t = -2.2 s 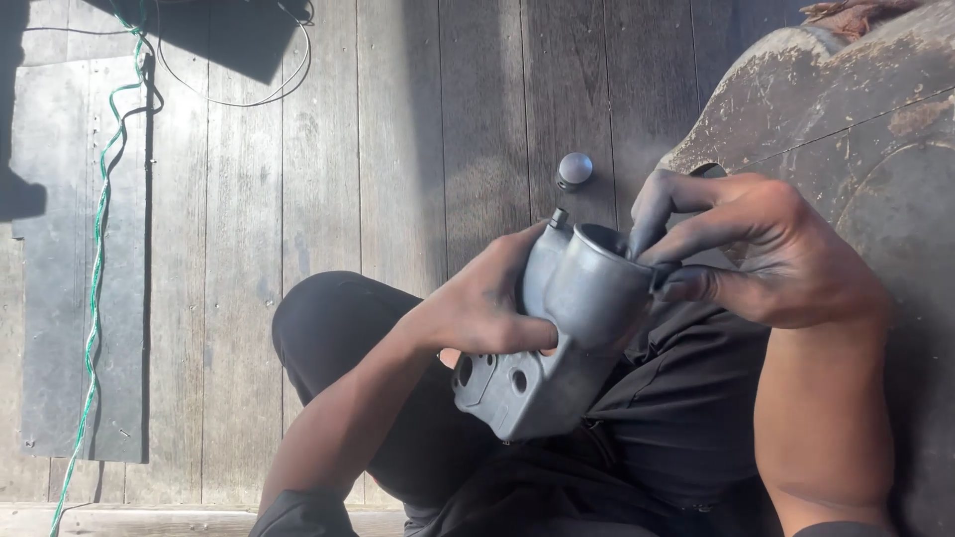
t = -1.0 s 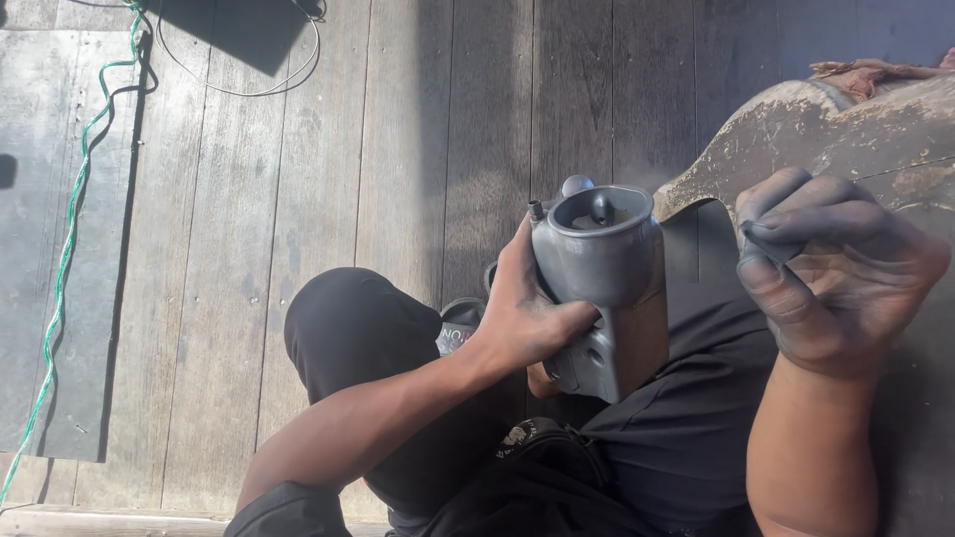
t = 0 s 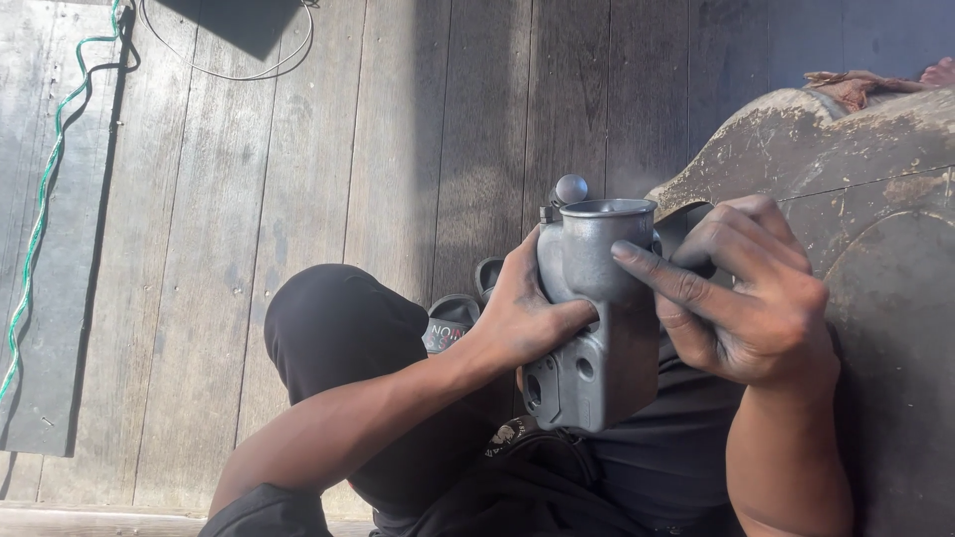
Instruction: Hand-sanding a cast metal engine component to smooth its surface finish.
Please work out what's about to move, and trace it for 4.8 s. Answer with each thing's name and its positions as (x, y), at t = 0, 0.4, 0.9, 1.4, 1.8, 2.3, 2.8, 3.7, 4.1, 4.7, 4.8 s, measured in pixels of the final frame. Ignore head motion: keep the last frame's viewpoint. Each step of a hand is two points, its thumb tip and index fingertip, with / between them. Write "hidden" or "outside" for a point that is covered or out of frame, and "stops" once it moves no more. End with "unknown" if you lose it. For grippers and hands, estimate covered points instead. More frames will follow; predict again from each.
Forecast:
gray cast metal engine housing: (597, 316) (602, 321) (589, 299) (584, 298) (566, 249) (569, 249) (563, 249) (558, 258) (545, 232) (552, 226) (550, 225)
small dark sandpaper piece: (744, 252) (736, 254) (686, 227) (650, 264) (618, 277) (600, 268) (606, 285) (609, 291) (600, 274) (591, 260) (593, 262)
left hand: (582, 308)/(586, 243) (594, 321)/(602, 237) (593, 292)/(570, 231) (593, 305)/(569, 228) (572, 294)/(516, 185) (564, 297)/(519, 203) (543, 283)/(505, 201) (541, 299)/(507, 219) (529, 276)/(499, 173) (548, 262)/(497, 162) (540, 263)/(499, 155)
right hand: (657, 278)/(621, 260) (721, 270)/(791, 190) (686, 233)/(706, 217) (640, 282)/(683, 233) (606, 274)/(634, 248) (594, 263)/(618, 259) (607, 283)/(601, 268) (604, 288)/(606, 268) (603, 272)/(588, 258) (580, 251)/(603, 245) (589, 252)/(603, 245)

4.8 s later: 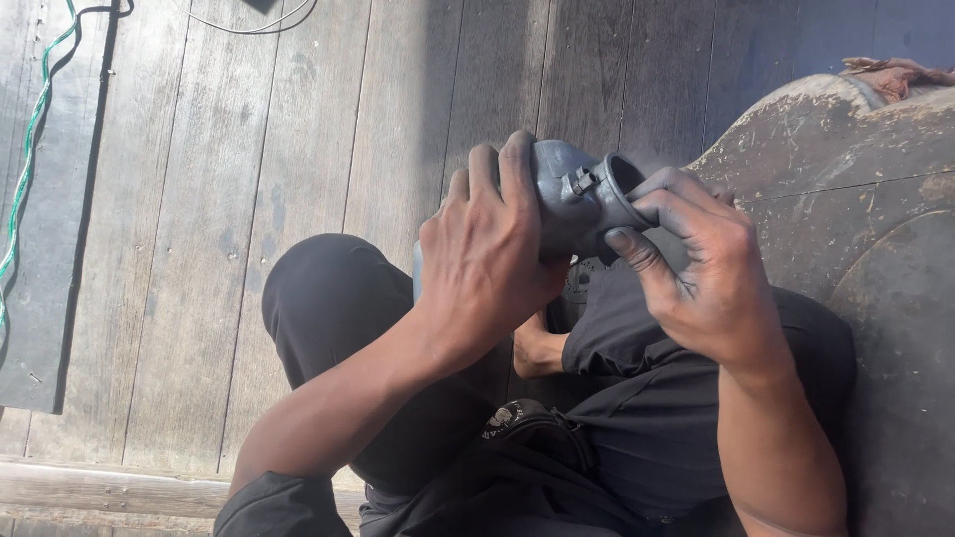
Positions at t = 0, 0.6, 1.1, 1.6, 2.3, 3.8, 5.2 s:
gray cast metal engine housing: (561, 209) (567, 239) (560, 320) (572, 254) (574, 237) (598, 239) (594, 240)
small dark sandpaper piece: (607, 251) (627, 283) (667, 330) (632, 303) (612, 276) (683, 255) (668, 259)
left hand: (548, 249)/(513, 131) (547, 284)/(526, 178) (561, 335)/(586, 274) (558, 300)/(520, 176) (563, 290)/(531, 172) (572, 317)/(579, 172) (574, 320)/(565, 179)
right hand: (604, 240)/(619, 233) (627, 279)/(613, 256) (668, 331)/(676, 318) (625, 303)/(642, 280) (601, 268)/(624, 260) (675, 245)/(692, 216) (654, 252)/(667, 229)

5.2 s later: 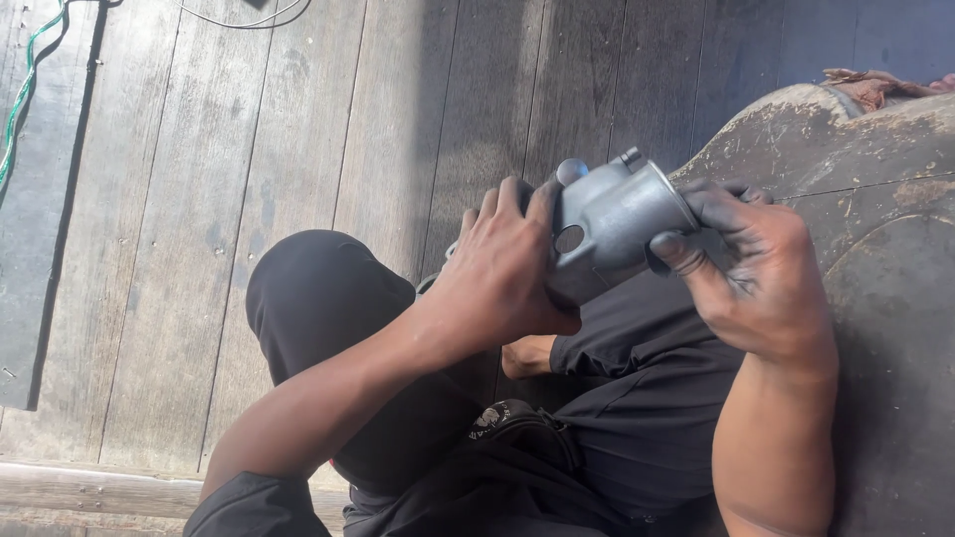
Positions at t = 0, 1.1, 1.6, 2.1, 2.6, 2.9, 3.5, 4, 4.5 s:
gray cast metal engine housing: (585, 239) (570, 211) (566, 211) (572, 229) (595, 294) (617, 300) (612, 294) (609, 379) (611, 415)
small dark sandpaper piece: (658, 258) (642, 220) (645, 242) (662, 257) (686, 303) (707, 300) (696, 264) (710, 392) (717, 400)
left hand: (563, 318)/(558, 177) (549, 265)/(530, 147) (556, 272)/(522, 148) (542, 305)/(544, 163) (548, 374)/(582, 281) (584, 386)/(601, 277) (582, 377)/(569, 286) (550, 459)/(590, 384) (532, 484)/(564, 396)
right hand: (645, 251)/(658, 228) (641, 205)/(653, 241) (635, 223)/(642, 213) (662, 250)/(654, 245) (695, 302)/(673, 235) (706, 298)/(699, 259) (703, 248)/(686, 210) (718, 394)/(698, 338) (736, 405)/(714, 349)

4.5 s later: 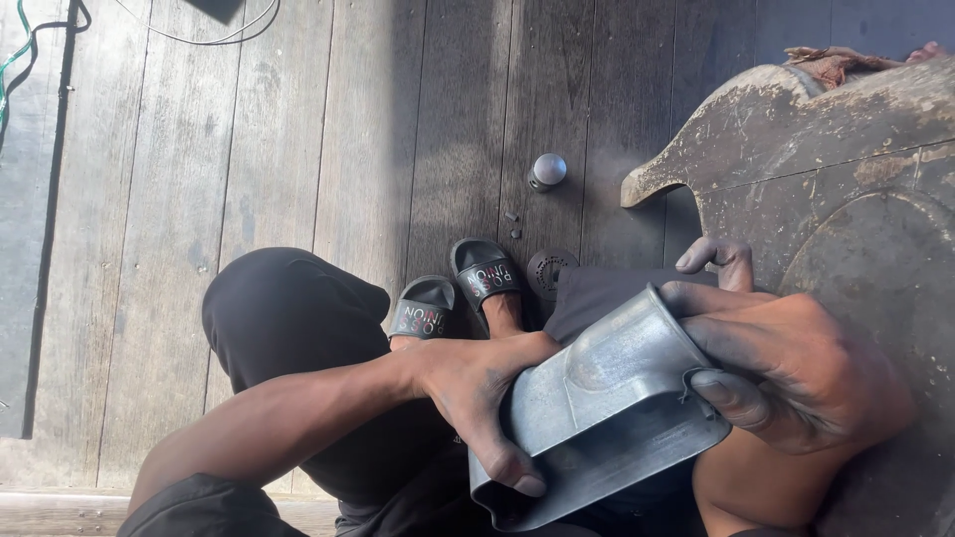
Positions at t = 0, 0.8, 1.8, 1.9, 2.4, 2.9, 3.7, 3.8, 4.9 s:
gray cast metal engine housing: (594, 410) (583, 289) (560, 234) (559, 232) (558, 234) (552, 208) (566, 193) (574, 195) (542, 227)
small dark sandpaper piece: (692, 391) (650, 274) (602, 238) (596, 243) (640, 187) hidden hidden hidden hidden
left hand: (514, 484)/(549, 393) (582, 377)/(529, 233) (559, 314)/(519, 192) (554, 313)/(522, 197) (566, 313)/(544, 226) (584, 284)/(532, 180) (581, 278)/(524, 154) (499, 167)/(527, 137) (539, 145)/(509, 140)
right hand: (711, 395)/(688, 339) (629, 258)/(642, 266) (595, 221)/(611, 197) (584, 237)/(605, 197) (607, 181)/(599, 151) (578, 206)/(600, 117) (604, 171)/(586, 157) (644, 164)/(620, 178) (574, 193)/(585, 207)

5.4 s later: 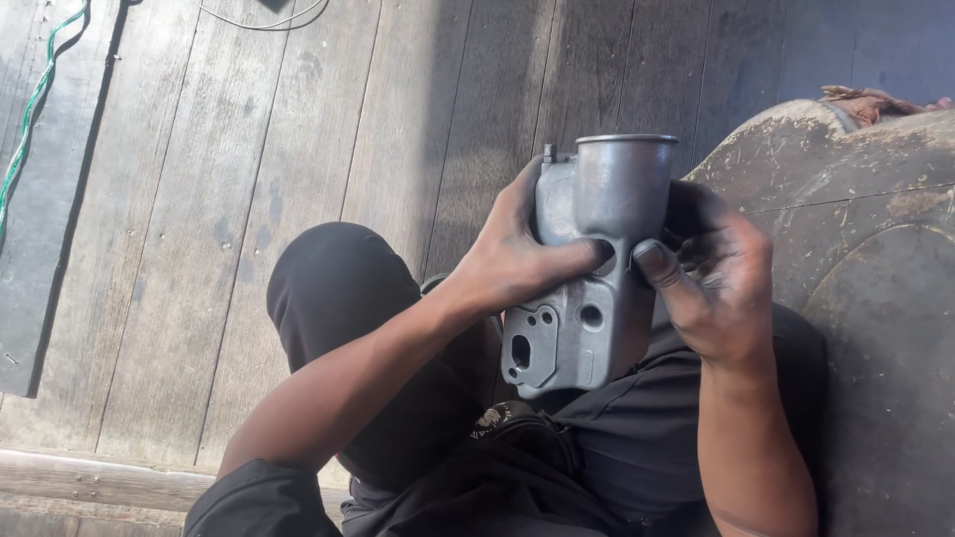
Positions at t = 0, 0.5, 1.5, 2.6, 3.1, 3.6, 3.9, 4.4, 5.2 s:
gray cast metal engine housing: (585, 272) (588, 258) (567, 266) (593, 246) (613, 200) (577, 231) (549, 194) (528, 195) (536, 173)
small dark sandpaper piece: hidden hidden hidden hidden hidden hidden hidden (572, 209) (719, 168)
left hand: (589, 251)/(590, 182) (606, 275)/(565, 164) (599, 287)/(550, 179) (557, 161)/(601, 180) (589, 207)/(617, 194) (539, 164)/(580, 162) (483, 135)/(524, 132) (459, 146)/(496, 151) (411, 121)/(462, 103)
right hand: (631, 258)/(641, 203) (616, 259)/(634, 181) (614, 274)/(637, 183) (587, 242)/(660, 122) (585, 229)/(673, 107) (552, 246)/(616, 123) (555, 276)/(582, 167) (551, 231)/(566, 173) (765, 135)/(715, 161)

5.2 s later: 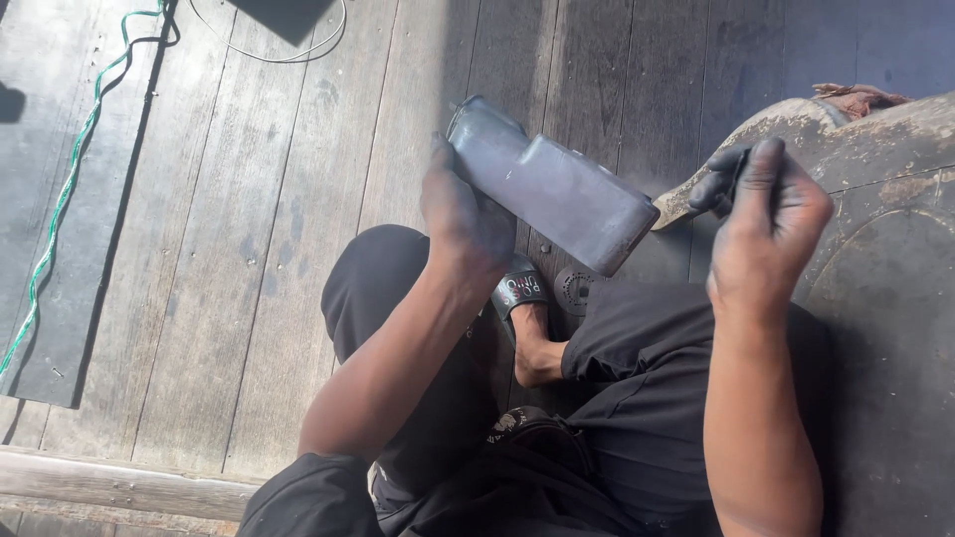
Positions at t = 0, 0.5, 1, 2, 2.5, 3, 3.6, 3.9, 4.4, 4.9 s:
gray cast metal engine housing: (549, 186) (690, 186) (707, 300) (585, 256) (584, 274) (580, 279) (573, 286) (574, 288) (581, 294) (574, 272)
small dark sandpaper piece: (722, 176) (881, 201) (837, 189) (653, 212) hidden hidden hidden hidden hidden (657, 217)
left hand: (432, 142)/(478, 124) (551, 190)/(599, 181) (621, 236)/(651, 245) (549, 210)/(568, 213) (555, 218)/(576, 240) (562, 209)/(573, 244) (556, 205)/(574, 247) (563, 213)/(580, 251) (576, 221)/(597, 255) (524, 225)/(549, 210)
right hand: (765, 144)/(718, 169) (903, 195)/(828, 195) (836, 179)/(826, 201) (572, 279)/(632, 160) (572, 256)/(592, 177) (563, 256)/(583, 180) (577, 199)/(573, 183) (547, 271)/(578, 189) (593, 179)/(598, 202) (636, 214)/(644, 149)

